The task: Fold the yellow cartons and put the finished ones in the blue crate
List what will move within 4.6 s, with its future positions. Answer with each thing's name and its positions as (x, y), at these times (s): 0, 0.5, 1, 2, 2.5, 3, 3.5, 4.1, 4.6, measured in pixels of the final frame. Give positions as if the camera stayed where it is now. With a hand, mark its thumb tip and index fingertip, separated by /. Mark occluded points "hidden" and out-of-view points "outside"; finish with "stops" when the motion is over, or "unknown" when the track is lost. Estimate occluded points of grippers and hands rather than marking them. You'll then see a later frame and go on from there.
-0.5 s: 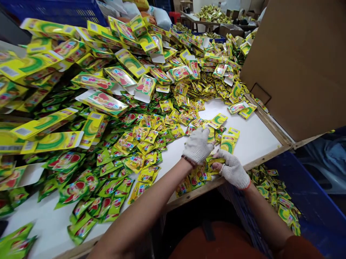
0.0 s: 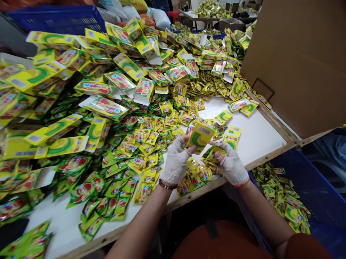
yellow printed carton: (200, 137) (181, 173) (173, 171) (180, 179) (182, 180) (183, 181) (182, 181) stops
bunch of yellow-green sachets: (215, 155) (209, 159) (204, 162) (191, 169) (192, 172) (193, 173) (191, 173) (189, 169) (187, 168)
left hand: (197, 146)/(193, 137) (181, 176)/(179, 174) (174, 177)/(173, 163) (178, 181)/(179, 163) (179, 182)/(181, 163) (180, 183)/(183, 165) (179, 181)/(181, 162) (178, 179)/(178, 160) (176, 181)/(177, 162)
right hand: (214, 153)/(213, 146) (193, 177)/(187, 176) (199, 160)/(200, 154) (190, 165)/(188, 163) (191, 165)/(193, 168) (197, 169)/(190, 174) (190, 178)/(188, 173) (191, 171)/(197, 176) (192, 172)/(199, 177)

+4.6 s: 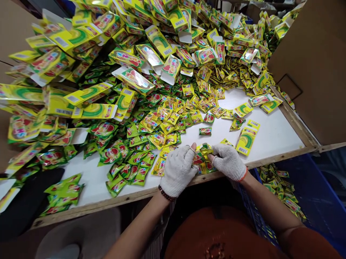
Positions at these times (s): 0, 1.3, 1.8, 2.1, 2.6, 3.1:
left hand: (192, 161)/(196, 144) (196, 160)/(190, 149) (194, 157)/(194, 156) (194, 155)/(195, 156) (194, 158)/(192, 149) (193, 156)/(195, 156)
right hand: (209, 155)/(215, 160) (206, 151)/(206, 146) (202, 155)/(201, 155) (202, 154)/(200, 146) (203, 154)/(199, 153) (200, 154)/(199, 157)

